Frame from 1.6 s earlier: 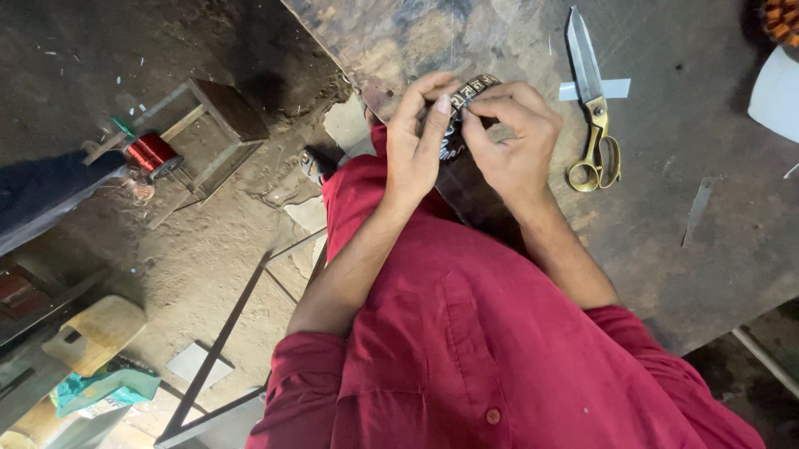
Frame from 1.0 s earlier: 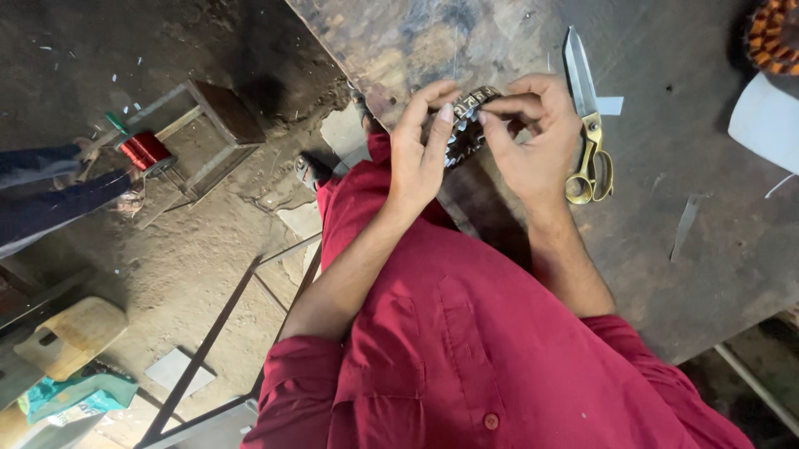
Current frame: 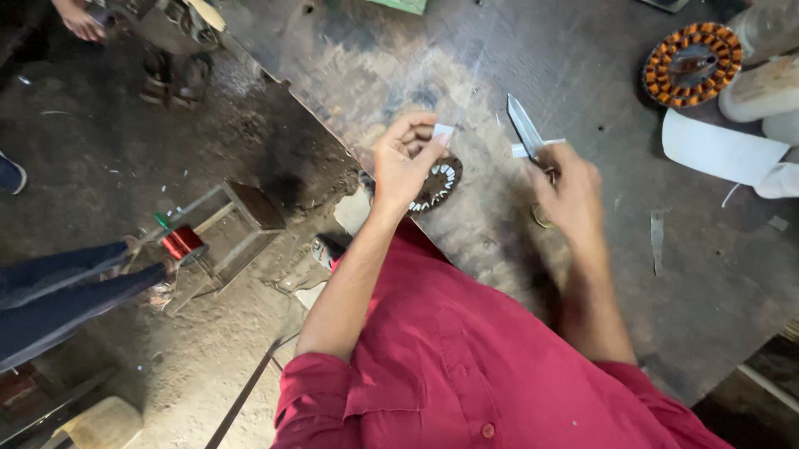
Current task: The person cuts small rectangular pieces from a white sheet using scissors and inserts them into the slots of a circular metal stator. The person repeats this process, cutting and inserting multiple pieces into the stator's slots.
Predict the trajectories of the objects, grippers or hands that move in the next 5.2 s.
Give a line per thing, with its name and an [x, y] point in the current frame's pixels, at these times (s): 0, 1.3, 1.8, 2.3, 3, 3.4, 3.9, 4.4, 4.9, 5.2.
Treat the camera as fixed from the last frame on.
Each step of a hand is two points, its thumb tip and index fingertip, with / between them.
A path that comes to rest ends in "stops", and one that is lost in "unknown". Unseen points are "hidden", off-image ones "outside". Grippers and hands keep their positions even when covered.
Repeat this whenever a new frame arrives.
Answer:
round slotted metal stator: [431, 182] [431, 182] [431, 182] [431, 182] [431, 182] [436, 185] [439, 180] [442, 177] [445, 173] [445, 171]
gold-handled scissors: [539, 155] [484, 187] [486, 192] [488, 192] [529, 138] stops
small white insulation piece: [442, 132] [440, 140] [443, 143] [447, 145] [479, 156] [486, 169] [448, 164] [453, 157] stops
left hand: [445, 137]/[441, 116] [440, 146]/[438, 131] [442, 148]/[439, 134] [446, 149]/[444, 135] [468, 158]/[476, 131] [423, 171]/[428, 148] [424, 165]/[428, 144] [427, 163]/[428, 140] stops
right hand: [534, 173]/[540, 153] [480, 238]/[505, 225] [479, 234]/[508, 229] [480, 235]/[510, 232] [513, 197]/[523, 176] [490, 169]/[490, 155] [454, 171]/[456, 166] [456, 156]/[460, 162] [450, 157]/[454, 154] [453, 158]/[457, 148]

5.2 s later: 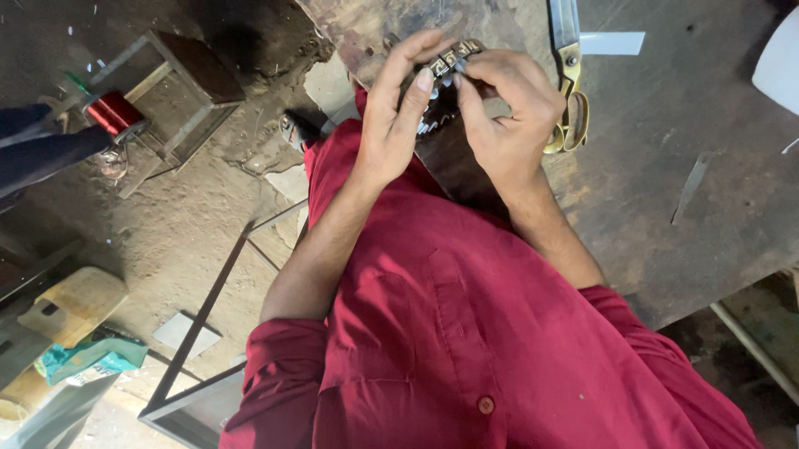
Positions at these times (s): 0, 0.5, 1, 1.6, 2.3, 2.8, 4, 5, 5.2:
round slotted metal stator: [447, 89] [449, 86] [434, 114] [434, 114] [434, 114] [434, 114] [434, 114] [445, 111] [452, 106]
gold-handled scissors: [569, 57] [569, 57] [557, 69] [487, 142] [474, 145] [471, 149] [530, 90] stops
small white insulation piece: [458, 67] [480, 71] [448, 31] [452, 41] [450, 55] [453, 63] [503, 81] [456, 101] [447, 110]
left hand: [426, 76]/[433, 35] [439, 73]/[444, 27] [445, 37]/[451, 14] [447, 47]/[446, 26] [445, 63]/[447, 49] [445, 70]/[446, 59] [495, 80]/[497, 67] [419, 77]/[427, 52] [421, 79]/[426, 51]
right hand: [462, 78]/[469, 64] [491, 63]/[524, 53] [546, 130]/[567, 100] [478, 200]/[512, 181] [468, 198]/[510, 180] [466, 193]/[508, 183] [526, 150]/[542, 117] [463, 113]/[466, 111] [457, 115]/[464, 114]

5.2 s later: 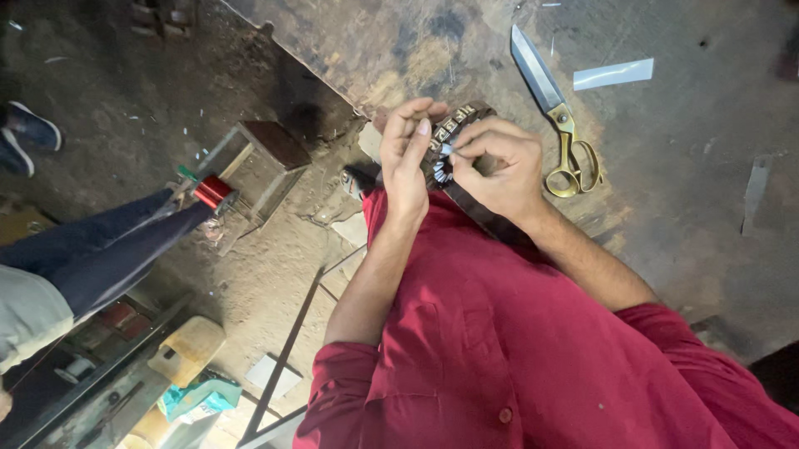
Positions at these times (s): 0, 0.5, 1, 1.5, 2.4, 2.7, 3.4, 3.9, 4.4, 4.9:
round slotted metal stator: [453, 145] [460, 135] [465, 140] [476, 144] [484, 146] [486, 149] [484, 156] [477, 159] [466, 126] [459, 98]
small white insulation piece: [447, 150] [453, 132] [467, 125] [471, 125] hidden hidden [486, 120] [487, 120] [478, 100] [470, 78]
left hand: [425, 126]/[427, 102] [442, 127]/[430, 113] [473, 134]/[445, 109] [477, 140]/[455, 107] [478, 146]/[455, 107] [481, 148]/[457, 102] [491, 139]/[476, 109] [487, 140]/[481, 113] [474, 115]/[439, 47] [439, 82]/[418, 33]
right hand: [457, 152]/[462, 151] [469, 124]/[468, 109] [486, 118]/[486, 105] [491, 121]/[492, 110] [498, 126]/[499, 114] [501, 128]/[501, 115] [509, 136]/[509, 129] [518, 138]/[509, 129] [496, 92]/[488, 80] [482, 72]/[485, 65]

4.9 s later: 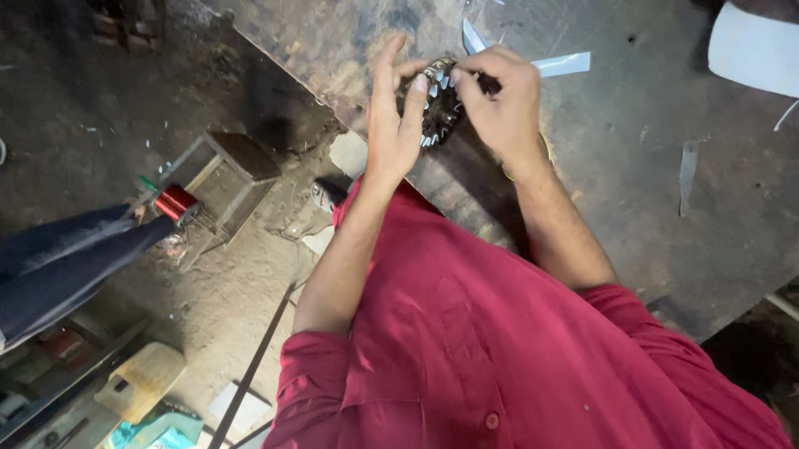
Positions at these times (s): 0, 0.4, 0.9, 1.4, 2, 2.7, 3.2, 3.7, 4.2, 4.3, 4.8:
gold-handled scissors: [489, 69] [489, 69] [489, 69] [512, 120] [519, 132] [474, 193] [479, 203] [475, 204] [476, 204] [477, 204] [471, 177]
small white insulation piece: [448, 79] [436, 73] [472, 85] [433, 79] [402, 93] [416, 138] [428, 175] [421, 174] hidden hidden hidden
left hand: [418, 83]/[396, 36] [417, 79]/[401, 37] [416, 92]/[419, 61] [435, 82]/[438, 65] [405, 95]/[405, 73] [416, 171]/[411, 153] [422, 188]/[414, 173] [419, 186]/[413, 174] [418, 189]/[414, 177] [416, 188]/[416, 177] [425, 146]/[424, 137]
right hand: [460, 72]/[462, 65] [446, 71]/[451, 69] [479, 80]/[482, 83] [506, 118]/[512, 111] [518, 168]/[531, 173] [468, 278]/[503, 220] [472, 286]/[519, 239] [468, 265]/[518, 239] [469, 256]/[523, 241] [470, 255]/[524, 241] [470, 230]/[503, 219]

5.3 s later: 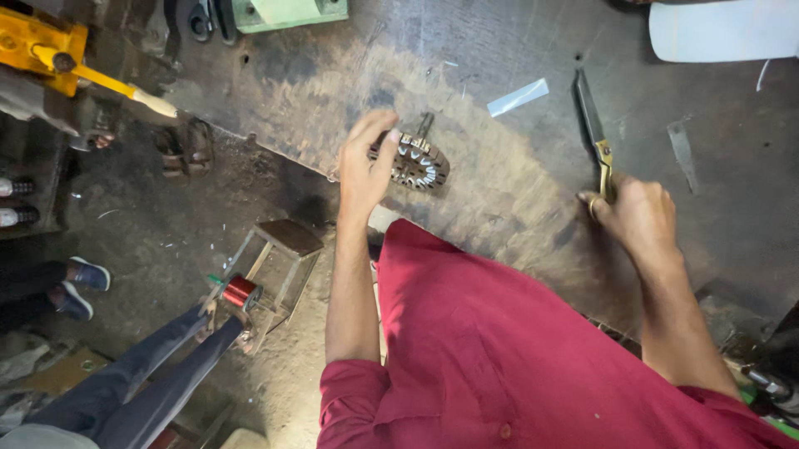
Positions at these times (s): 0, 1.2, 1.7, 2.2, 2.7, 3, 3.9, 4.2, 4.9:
round slotted metal stator: [415, 162] [430, 162] [431, 166] [429, 168] [457, 176] [462, 174] [460, 172] [460, 170] [465, 166]
small white insulation piece: hidden [441, 125] [418, 151] [419, 158] [422, 159] [423, 156] [426, 147] [426, 146] [433, 145]
left hand: [390, 132]/[392, 118] [406, 147]/[406, 122] [401, 160]/[396, 140] [428, 163]/[396, 148] [429, 167]/[399, 144] [434, 168]/[407, 148] [434, 169]/[404, 144] [429, 162]/[403, 142] [427, 161]/[412, 141]
right hand: [583, 196]/[606, 190] [446, 135]/[445, 122] [424, 152]/[426, 150] [427, 145]/[422, 130] [435, 154]/[440, 140] [443, 158]/[447, 143] [448, 156]/[450, 140] [450, 154]/[454, 140] [456, 155]/[464, 141]

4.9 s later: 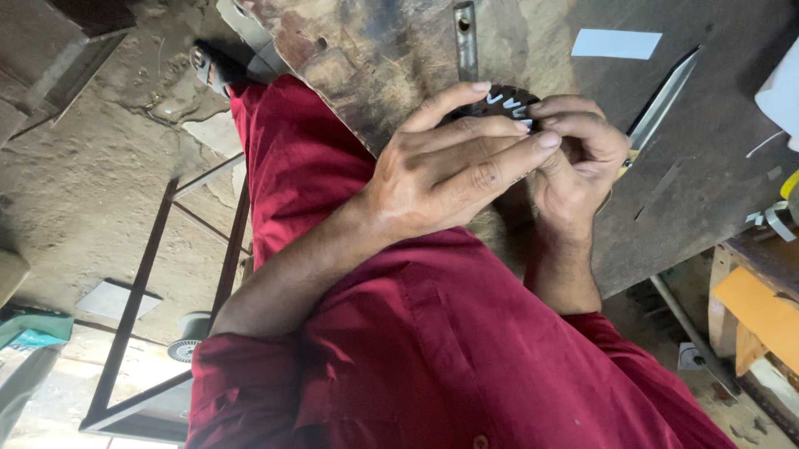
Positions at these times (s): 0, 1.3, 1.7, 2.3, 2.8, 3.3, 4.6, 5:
round slotted metal stator: [499, 135] [481, 119] [471, 134] [547, 236] [712, 220] [795, 269] [738, 337] [738, 337]
small white insulation piece: [524, 123] [518, 13] [547, 42] [589, 86] [761, 148] outside [444, 192] [436, 201]
long white insulation strip: [617, 44] [617, 44] [617, 44] [617, 44] [617, 44] [617, 44] [532, 178] [488, 184]
left hand: [512, 160]/[546, 145] [471, 10]/outside [445, 1]/outside [530, 235]/[571, 232] [510, 253]/[546, 247] [465, 220]/[481, 200] [444, 197]/[448, 173] [437, 200]/[442, 178]
right hand: [530, 147]/[547, 127] [549, 9]/[544, 16] [511, 4]/outside [614, 89]/[603, 78] [773, 162]/[763, 171] outside [544, 186]/[539, 174] [500, 204]/[491, 175]

